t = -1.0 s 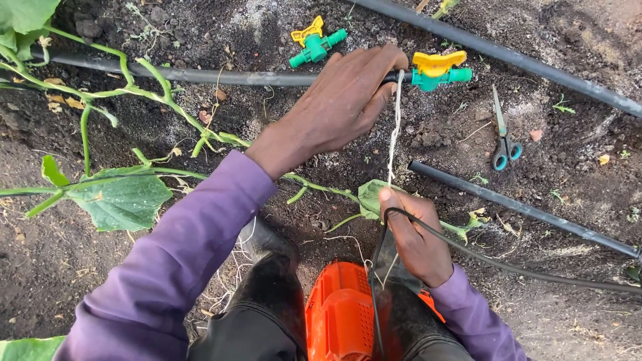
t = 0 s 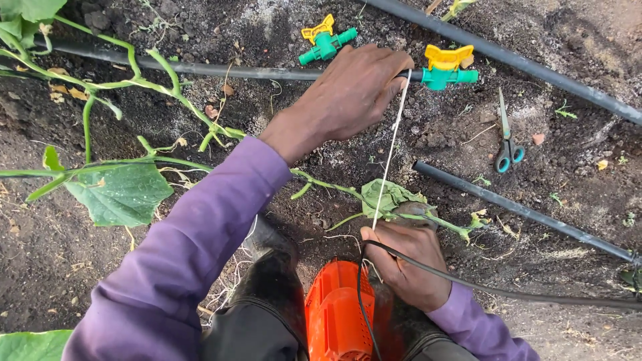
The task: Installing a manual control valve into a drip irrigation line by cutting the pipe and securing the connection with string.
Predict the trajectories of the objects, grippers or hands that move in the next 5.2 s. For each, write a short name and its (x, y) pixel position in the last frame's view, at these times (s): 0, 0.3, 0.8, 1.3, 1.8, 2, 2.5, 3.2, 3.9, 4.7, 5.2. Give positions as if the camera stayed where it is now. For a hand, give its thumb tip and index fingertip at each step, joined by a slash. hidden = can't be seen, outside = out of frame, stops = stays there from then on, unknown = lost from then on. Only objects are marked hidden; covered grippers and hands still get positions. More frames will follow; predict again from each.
white string: (389, 160) (392, 175) (402, 172) (361, 157) (351, 167) (355, 165) (358, 153) (350, 162) (359, 175) (387, 184) (383, 175)
green valve with yellow handle: (446, 69) (447, 66) (445, 76) (454, 63) (450, 77) (450, 84) (451, 86) (443, 107) (439, 106) (436, 101) (434, 83)
black drip irrigation pipe: (231, 71) (232, 70) (229, 65) (240, 61) (235, 69) (237, 69) (237, 66) (226, 81) (229, 80) (229, 80) (228, 73)
left hand: (401, 83)/(403, 78) (402, 79)/(401, 77) (402, 85)/(405, 83) (405, 79)/(415, 58) (394, 94)/(418, 69) (400, 98)/(421, 80) (404, 94)/(425, 74) (387, 105)/(400, 104) (394, 112)/(404, 101) (395, 119)/(394, 108) (397, 111)/(404, 96)
right hand: (369, 235)/(382, 254) (371, 259)/(400, 284) (383, 274)/(413, 298) (449, 129)/(442, 111) (405, 103)/(399, 110) (402, 97)/(407, 127) (410, 118)/(398, 125) (400, 129)/(385, 146) (410, 143)/(400, 158) (433, 118)/(414, 139) (478, 79)/(449, 102)

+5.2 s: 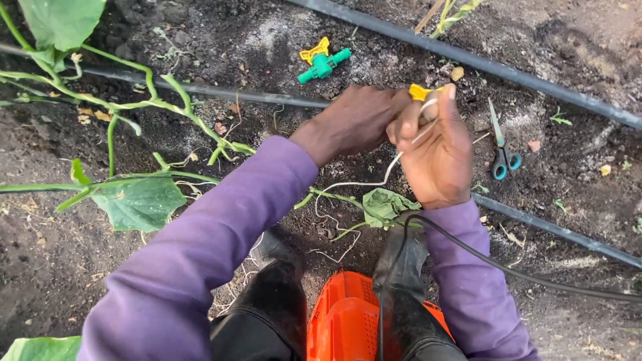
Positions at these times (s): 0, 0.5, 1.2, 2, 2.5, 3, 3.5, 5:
white string: (376, 183) (364, 171) (364, 175) (388, 180) (383, 181) (381, 184) (377, 189) (407, 160)
green valve with yellow handle: (422, 97) (420, 105) (429, 100) (426, 118) (422, 134) (420, 138) (416, 142) (427, 133)
black drip irrigation pipe: (233, 94) (231, 91) (228, 90) (237, 100) (236, 104) (236, 106) (235, 105) (232, 112)
left hand: (389, 124)/(396, 110) (397, 116)/(398, 105) (388, 113)/(400, 104) (392, 130)/(388, 114) (380, 146)/(387, 125) (386, 145)/(387, 124) (387, 144)/(388, 140) (400, 146)/(387, 128)
right hand: (455, 93)/(429, 114) (443, 99)/(428, 131) (435, 106)/(419, 144) (489, 125)/(467, 148) (487, 134)/(469, 155) (484, 139)/(463, 163) (471, 143)/(452, 170) (399, 51)/(405, 70)

